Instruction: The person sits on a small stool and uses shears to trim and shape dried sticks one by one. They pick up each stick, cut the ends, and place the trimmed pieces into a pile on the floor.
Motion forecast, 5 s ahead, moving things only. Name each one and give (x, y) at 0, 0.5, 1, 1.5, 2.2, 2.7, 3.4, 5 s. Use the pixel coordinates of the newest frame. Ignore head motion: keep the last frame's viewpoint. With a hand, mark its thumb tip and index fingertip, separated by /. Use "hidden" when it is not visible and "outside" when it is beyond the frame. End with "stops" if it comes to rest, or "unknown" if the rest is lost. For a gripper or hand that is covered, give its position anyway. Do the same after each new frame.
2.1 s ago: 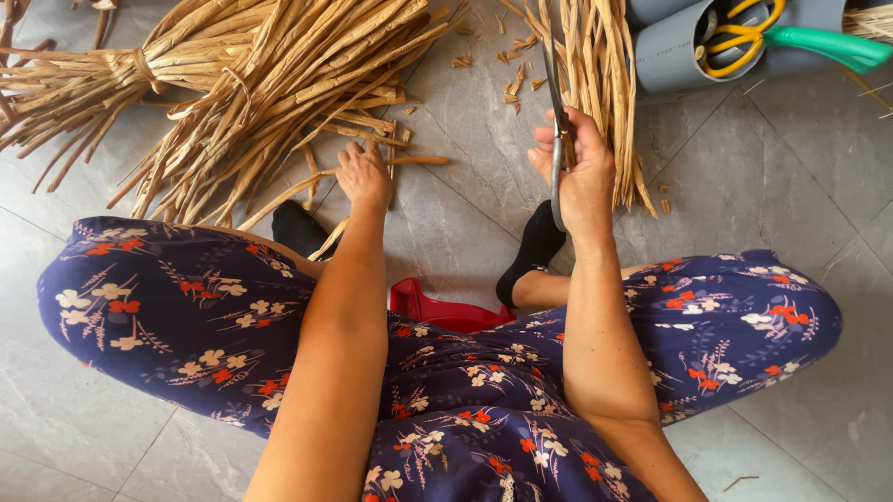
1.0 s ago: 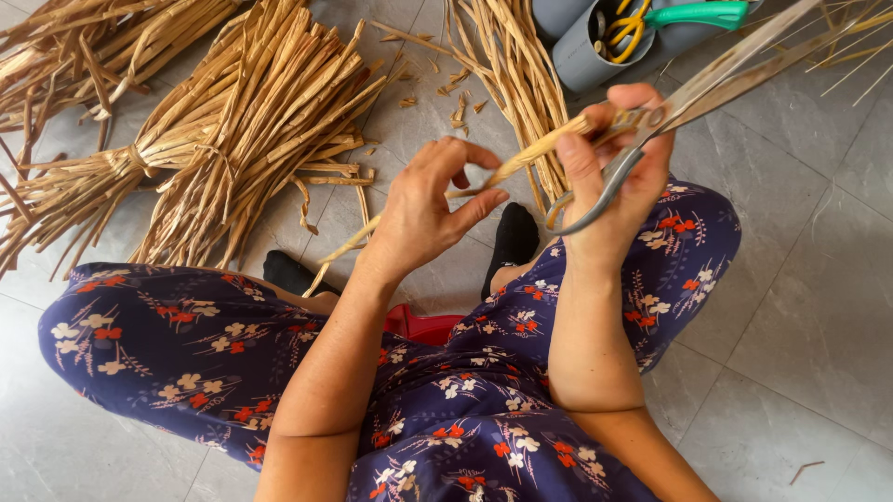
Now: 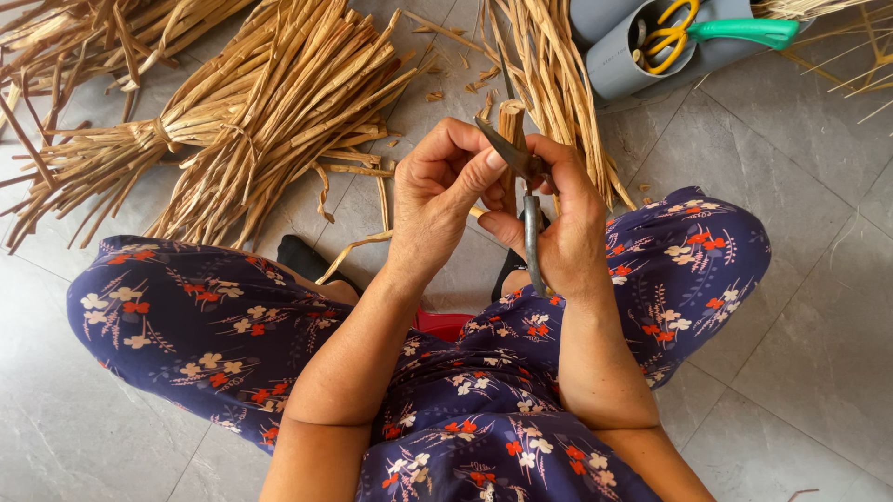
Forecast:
large metal shears: (532, 170) (525, 169) (521, 167) (512, 168) (649, 153) (606, 115) (602, 103) (323, 90)
dried stick: (508, 167) (509, 173) (508, 175) (494, 171) (577, 145) (579, 119) hidden hidden
left hand: (496, 154)/(496, 157) (496, 155)/(498, 155) (499, 156)/(497, 162) (487, 148)/(484, 153) (619, 306)/(629, 298) (556, 209)/(556, 202) (344, 119)/(331, 98) (321, 43)/(336, 71)
right hand: (476, 219)/(526, 144) (475, 220)/(514, 154) (481, 221)/(511, 155) (476, 212)/(499, 155) (605, 200)/(606, 168) (595, 113)/(598, 94) (565, 130)/(585, 92) (827, 247)/(821, 243)

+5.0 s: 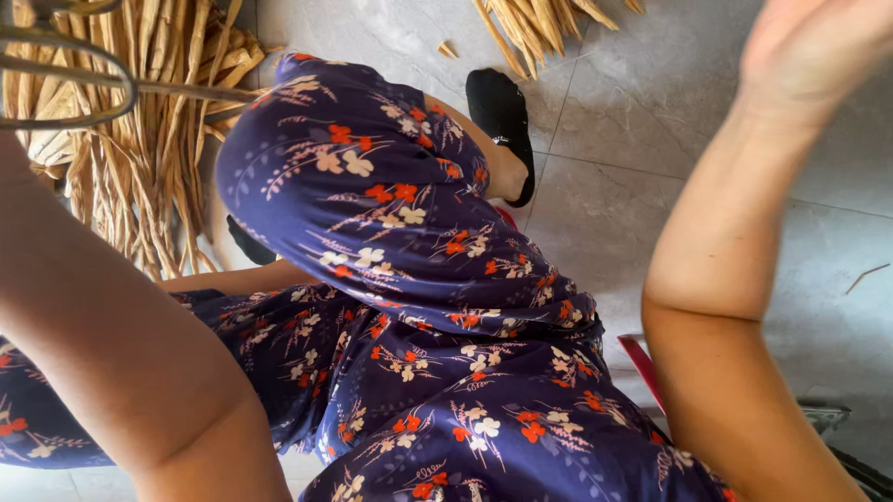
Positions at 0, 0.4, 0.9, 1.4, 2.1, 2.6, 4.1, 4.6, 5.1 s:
large metal shears: (42, 63) (32, 52) outside outside outside outside outside outside outside
dried stick: (154, 88) (72, 70) outside outside outside outside outside outside (148, 2)
small red plastic stool: (639, 365) (526, 315) (396, 256) hidden hidden hidden (394, 268) stops
left hand: outside/(40, 22) outside outside outside outside outside outside outside (90, 2)/outside
right hand: outside (508, 138)/(492, 140) (495, 126)/(494, 131) (482, 109)/(484, 116) (546, 146)/(546, 149) (548, 157)/(549, 158) outside (274, 33)/outside (254, 60)/outside

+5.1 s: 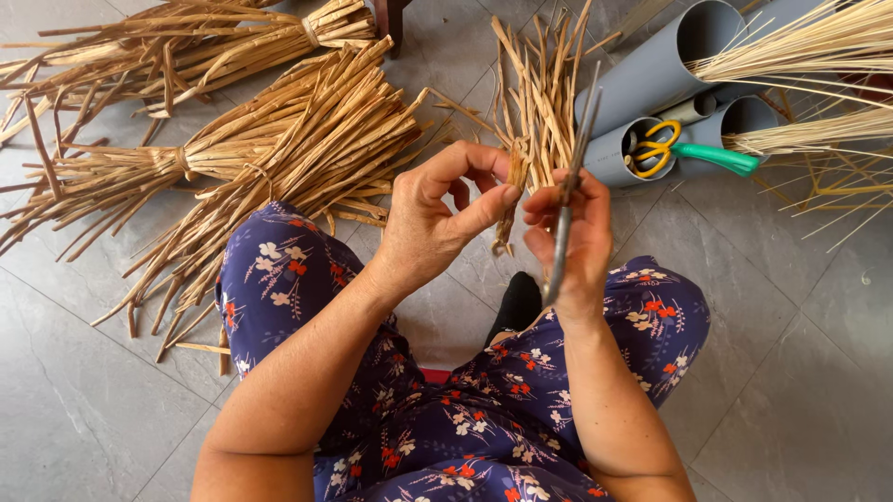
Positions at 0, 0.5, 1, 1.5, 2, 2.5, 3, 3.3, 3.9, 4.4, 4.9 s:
large metal shears: (569, 188) (545, 208) (537, 208) (527, 206) (511, 205) (488, 205) (526, 181) (591, 175) (602, 193) (578, 195) (582, 175)
dried stick: (512, 195) (519, 213) (517, 225) (509, 226) (493, 232) (466, 233) (493, 214) (560, 188) (559, 197) hidden hidden
left hand: (516, 194)/(509, 174) (523, 201)/(515, 183) (513, 198)/(507, 191) (503, 195)/(497, 188) (484, 196)/(479, 192) (455, 198)/(450, 193) (511, 262)/(511, 249) (547, 304)/(564, 288) (428, 248)/(425, 239) (360, 185)/(361, 160) (435, 169)/(429, 166)
right hand: (528, 233)/(563, 176) (507, 266)/(554, 188) (497, 258)/(546, 189) (490, 258)/(532, 193) (479, 254)/(511, 186) (465, 255)/(484, 196) (535, 213)/(510, 200) (557, 210)/(573, 184) (584, 221)/(603, 199) (556, 223)/(570, 183) (551, 192)/(569, 158)

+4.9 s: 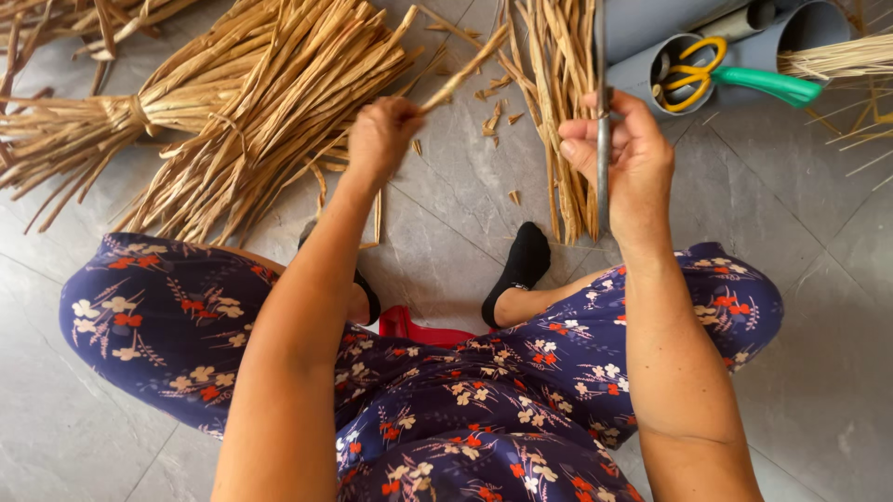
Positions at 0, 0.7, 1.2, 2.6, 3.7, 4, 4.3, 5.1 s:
large metal shears: (604, 119) (609, 127) (609, 124) (556, 154) (536, 163) (531, 165) (532, 162) (522, 172)
dried stick: (423, 107) (523, 205) (506, 203) (470, 188) (465, 142) (462, 142) (452, 141) (437, 150)
left hand: (428, 112)/(421, 108) (521, 198)/(509, 171) (498, 169)/(514, 145) (463, 146)/(475, 125) (452, 145)/(467, 130) (451, 149)/(459, 135) (445, 151)/(449, 134) (453, 159)/(441, 130)
right hand: (566, 141)/(589, 97) (531, 179)/(582, 123) (546, 166)/(586, 119) (505, 206)/(542, 125) (510, 219)/(533, 145) (506, 221)/(527, 152) (505, 222)/(525, 150) (501, 222)/(514, 166)

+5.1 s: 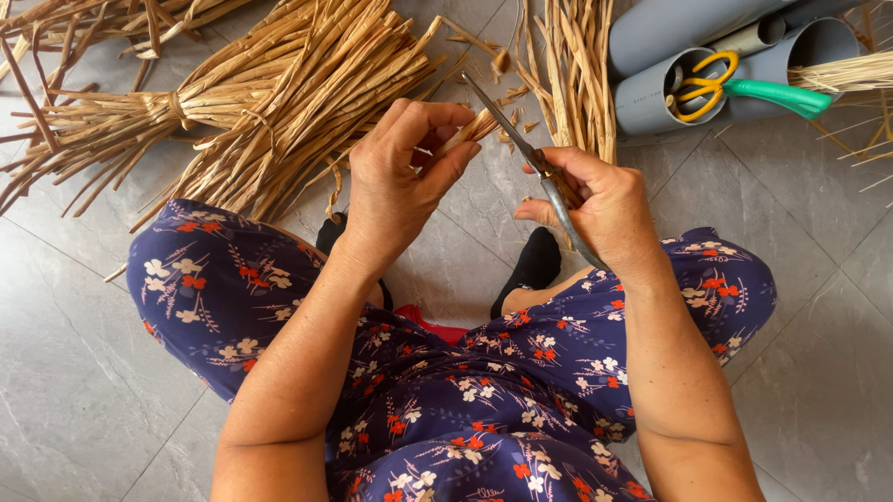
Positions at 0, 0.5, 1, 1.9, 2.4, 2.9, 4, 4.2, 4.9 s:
large metal shears: (539, 165) (533, 156) (530, 152) (518, 153) (509, 159) (601, 105) (584, 137) (564, 135) (560, 138)
dried stick: (460, 138) (483, 171) (510, 172) (500, 178) (482, 171) (554, 146) hidden hidden hidden
left hand: (476, 147)/(465, 119) (480, 139)/(483, 118) (487, 136)/(489, 118) (479, 132)/(479, 131) (456, 118)/(453, 114) (553, 255)/(581, 240) (360, 82)/(361, 69) (343, 89)/(335, 70) (352, 104)/(332, 103)
right hand: (517, 213)/(531, 159) (495, 219)/(537, 137) (486, 210)/(533, 130) (476, 208)/(517, 138) (478, 203)/(498, 153) (566, 164)/(568, 124) (561, 166)/(584, 127) (540, 169)/(562, 123) (530, 176)/(548, 129)

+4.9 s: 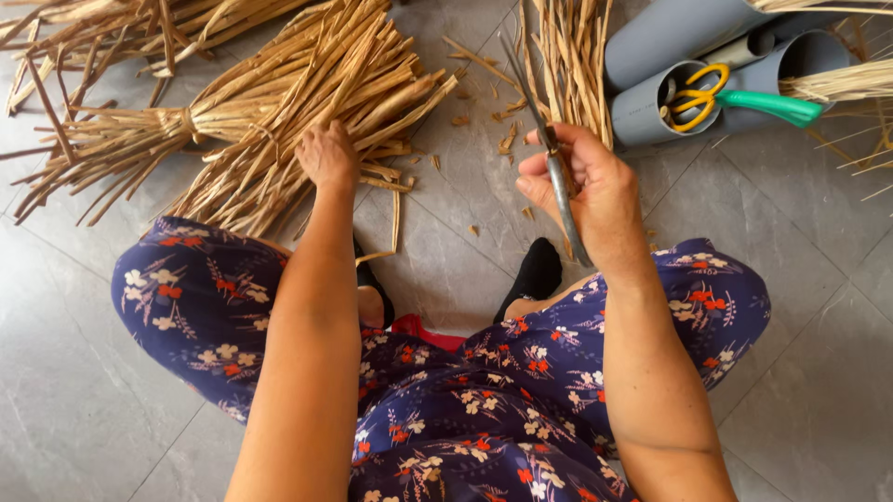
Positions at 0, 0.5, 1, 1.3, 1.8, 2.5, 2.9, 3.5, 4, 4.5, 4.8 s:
large metal shears: (550, 145) (710, 62) (635, 90) (625, 96) (568, 111) (516, 150) (510, 151) (503, 152) (516, 125) (580, 149) (518, 217)
dried stick: (335, 151) (493, 139) (520, 149) (520, 138) (489, 157) (489, 167) (482, 169) (472, 172) (492, 171) (534, 166) (469, 167)
left hand: (354, 117)/(335, 117) (465, 161)/(466, 154) (532, 168)/(506, 135) (523, 152)/(510, 131) (482, 129)/(482, 111) (474, 131)/(476, 126) (464, 128)/(471, 122) (455, 129)/(459, 122) (491, 169)/(490, 152) (523, 169)/(511, 144) (449, 65)/(459, 48)
right hand: (521, 182)/(538, 137) (614, 107)/(661, 57) (544, 137)/(592, 86) (537, 143)/(584, 80) (509, 172)/(553, 94) (467, 210)/(509, 133) (469, 204)/(507, 135) (470, 201)/(499, 141) (515, 158)/(497, 139) (537, 206)/(547, 168) (504, 261)/(501, 230)

